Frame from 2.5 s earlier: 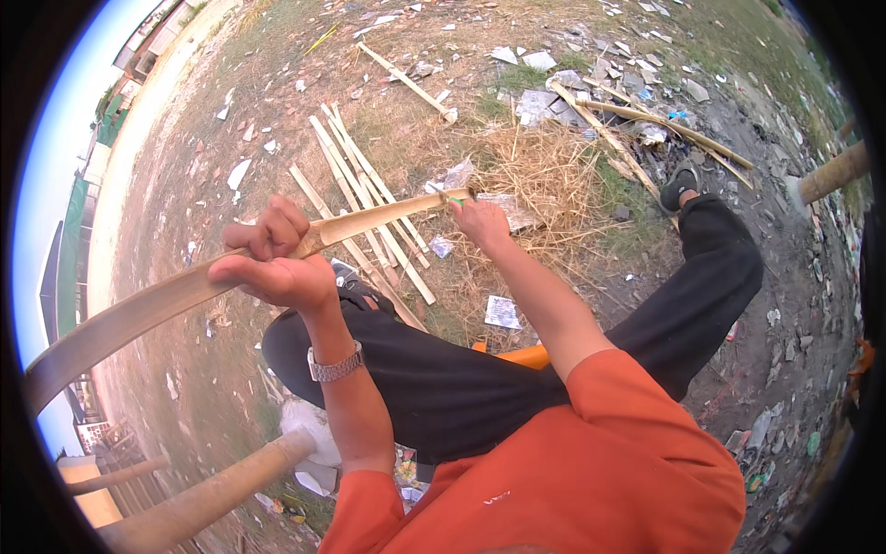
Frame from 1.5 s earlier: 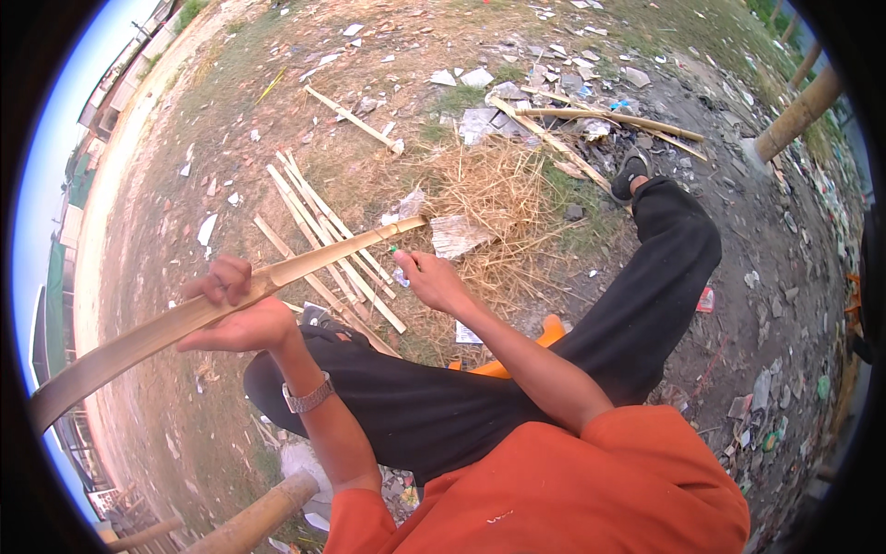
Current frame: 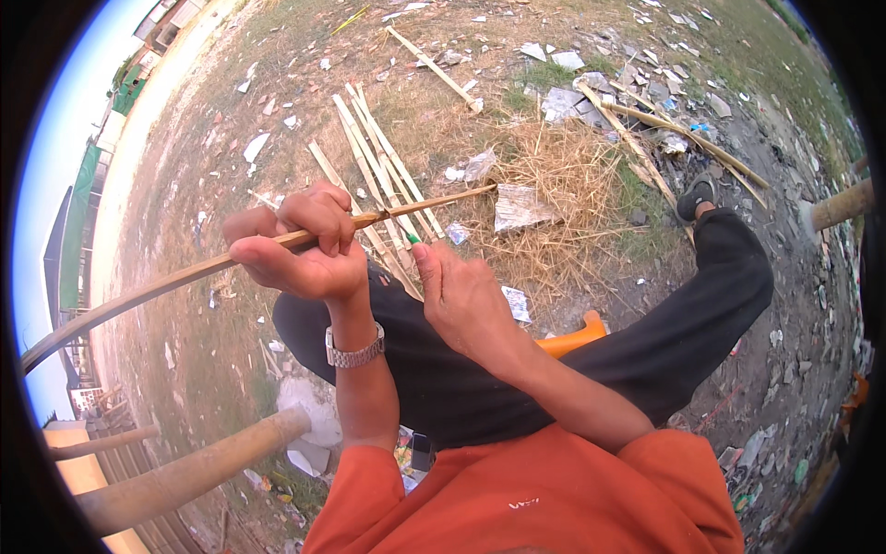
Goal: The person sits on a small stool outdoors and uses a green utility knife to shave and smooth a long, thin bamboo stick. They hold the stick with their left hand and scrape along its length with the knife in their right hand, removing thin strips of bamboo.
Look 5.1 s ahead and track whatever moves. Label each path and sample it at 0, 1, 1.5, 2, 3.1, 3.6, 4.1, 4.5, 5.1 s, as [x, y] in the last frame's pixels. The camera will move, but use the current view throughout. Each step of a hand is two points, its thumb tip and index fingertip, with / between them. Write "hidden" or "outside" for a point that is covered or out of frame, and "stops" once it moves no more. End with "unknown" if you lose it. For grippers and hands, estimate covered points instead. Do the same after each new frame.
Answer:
long bamboo strip: [293, 240] [309, 233] [316, 226] [315, 229] [318, 238] [313, 227] [326, 239] [317, 224] [315, 239]
green utility knife: [413, 238] [406, 231] [432, 230] [428, 236] [432, 234] [488, 217] [424, 233] [483, 231] [420, 231]
left hand: [223, 256]/[276, 227] [244, 238]/[275, 228] [252, 230]/[279, 231] [256, 226]/[279, 230] [250, 256]/[286, 228] [252, 231]/[286, 219] [274, 227]/[300, 229] [289, 188]/[291, 216] [290, 199]/[288, 224]
right hand: [417, 252]/[432, 277] [415, 245]/[423, 268] [434, 246]/[436, 269] [433, 245]/[440, 282] [435, 240]/[448, 271] [496, 224]/[501, 260] [432, 243]/[446, 281] [482, 241]/[493, 268] [434, 237]/[450, 266]

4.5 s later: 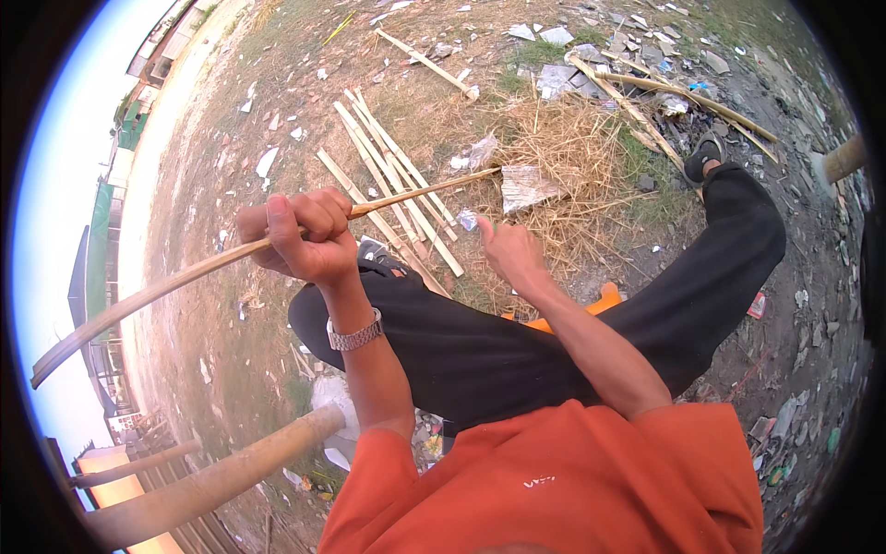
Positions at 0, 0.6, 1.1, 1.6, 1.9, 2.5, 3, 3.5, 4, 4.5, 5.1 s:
long bamboo strip: [302, 230] [301, 243] [276, 240] [290, 234] [272, 230] [276, 206] [277, 234] [270, 233] [260, 238] stops
green utility knife: [478, 216] [411, 223] [546, 242] [414, 207] [419, 208] [455, 193] [464, 217] [442, 193] [468, 194] [508, 183] [470, 189]
left hand: [274, 204]/[280, 226] [275, 213]/[278, 233] [249, 199]/[257, 223] [251, 209]/[272, 233] [238, 217]/[261, 240] [242, 180]/[259, 207] [237, 221]/[260, 252] [233, 218]/[255, 251] [226, 222]/[244, 252] [223, 215]/[236, 240] [219, 222]/[238, 252]
right hand: [477, 226]/[494, 250] [422, 227]/[445, 253] [537, 230]/[548, 248] [421, 210]/[446, 249] [427, 215]/[451, 234] [459, 193]/[474, 234] [462, 213]/[480, 235] [448, 193]/[467, 228] [463, 195]/[486, 209] [512, 182]/[524, 212] [466, 191]/[489, 205]

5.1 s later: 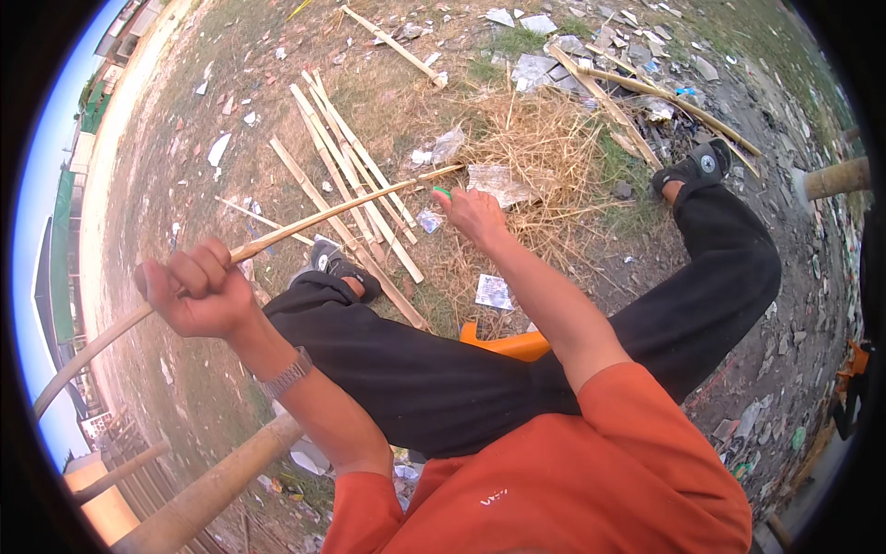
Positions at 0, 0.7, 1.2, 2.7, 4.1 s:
green utility knife: [440, 191] [452, 184] [533, 196] [538, 208] [442, 178]
left hand: [148, 266]/[175, 299] [147, 258]/[172, 290] [145, 248]/[166, 279] [142, 263]/[186, 278] [144, 288]/[191, 296]
right hand: [436, 195]/[459, 209] [455, 183]/[471, 217] [471, 175]/[496, 188] [471, 178]/[489, 195] [450, 176]/[471, 199]

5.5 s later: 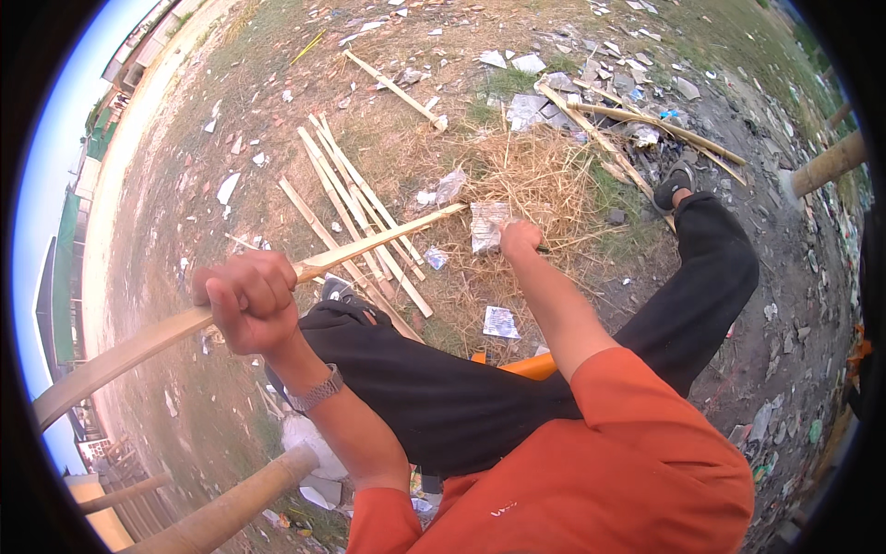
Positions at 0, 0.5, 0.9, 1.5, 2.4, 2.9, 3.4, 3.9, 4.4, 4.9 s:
long bamboo strip: [252, 294] [206, 226] [231, 242] [245, 290] [266, 247] [252, 249] [241, 272] [242, 256] [280, 248] [264, 276]
green utility knife: [540, 248] [465, 232] [400, 227] [366, 270] [436, 268] [420, 242] [374, 267] [398, 243] [421, 229] [375, 267]
left hand: [196, 286]/[231, 318] [139, 213]/[184, 199] [164, 244]/[218, 228] [172, 320]/[232, 290] [173, 257]/[238, 254] [172, 264]/[235, 255] [169, 299]/[230, 271] [174, 264]/[242, 251] [199, 226]/[268, 260] [188, 276]/[264, 291]
right hand: [485, 226]/[504, 233] [467, 233]/[470, 250] [409, 243]/[415, 263] [373, 286]/[392, 293] [444, 278]/[448, 294] [426, 256]/[429, 277] [385, 277]/[398, 290] [405, 253]/[419, 262] [431, 241]/[440, 250] [385, 281]/[394, 281]

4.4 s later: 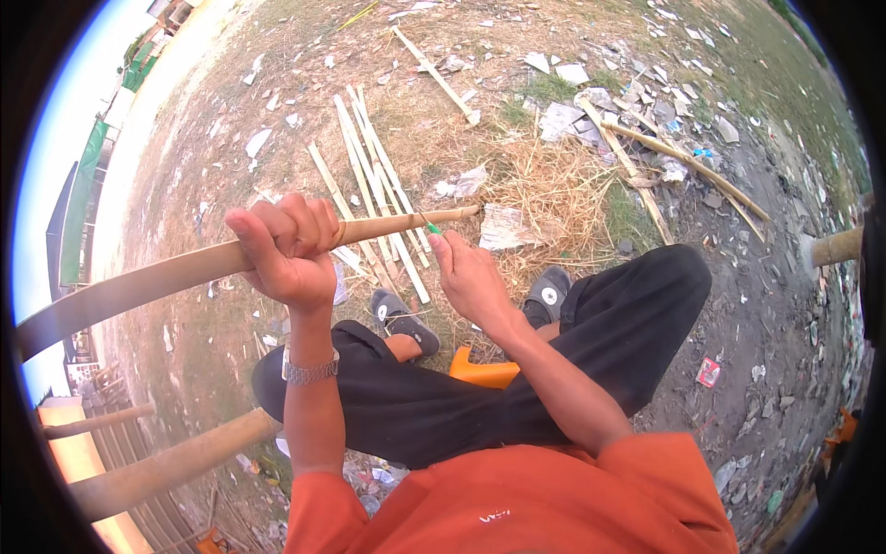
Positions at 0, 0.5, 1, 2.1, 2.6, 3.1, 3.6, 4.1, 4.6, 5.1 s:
long bamboo strip: [293, 244] [277, 264] [276, 272] [280, 263] [278, 260] [279, 266] [274, 267] [277, 271] [275, 269] [284, 270]
green utility knife: [433, 229] [380, 260] [400, 253] [412, 247] [440, 238] [423, 250] [414, 247] [426, 244] stops
left hand: [225, 217]/[283, 249] [212, 257]/[276, 274] [213, 264]/[276, 280] [212, 250]/[268, 268] [214, 252]/[269, 269] [207, 267]/[265, 279] [207, 261]/[264, 280] [213, 261]/[267, 283] stops
right hand: [439, 242]/[447, 250] [386, 275]/[395, 275] [402, 269]/[417, 277] [416, 257]/[429, 261] [438, 250]/[451, 256] [428, 259]/[436, 263] [417, 263]/[432, 268] [422, 253]/[438, 258] [431, 259]/[442, 263] [430, 259]/[439, 264]

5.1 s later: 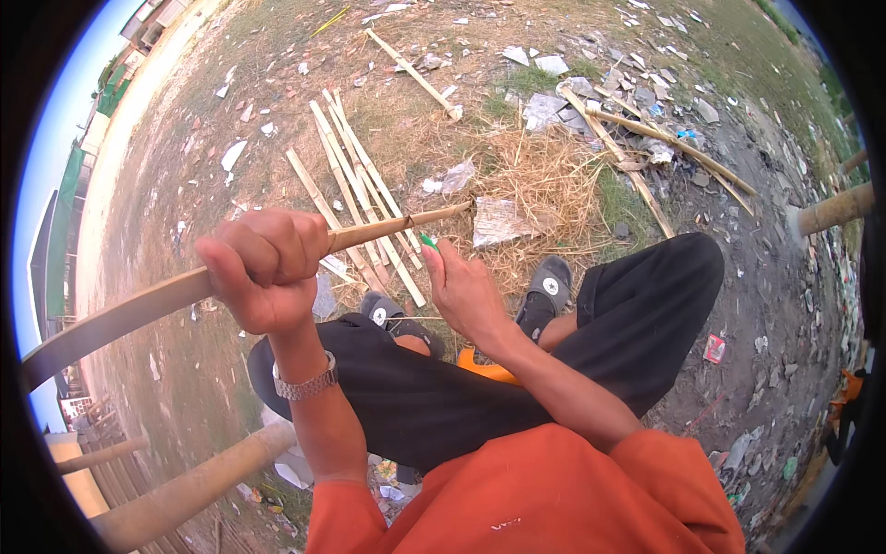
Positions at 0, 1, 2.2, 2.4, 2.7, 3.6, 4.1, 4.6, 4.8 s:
long bamboo strip: [274, 259] hidden [241, 243] stops
green utility knife: [428, 241] [429, 235] [437, 225] [436, 225] [442, 223] [436, 227] [459, 219] [435, 223] [436, 224]
right hand: [433, 251]/[442, 257] [428, 248]/[439, 254] [432, 233]/[442, 242] [436, 235]/[444, 246] [438, 232]/[447, 243] [439, 232]/[449, 243] [456, 233]/[460, 226] [440, 237]/[443, 259] [442, 239]/[445, 263]

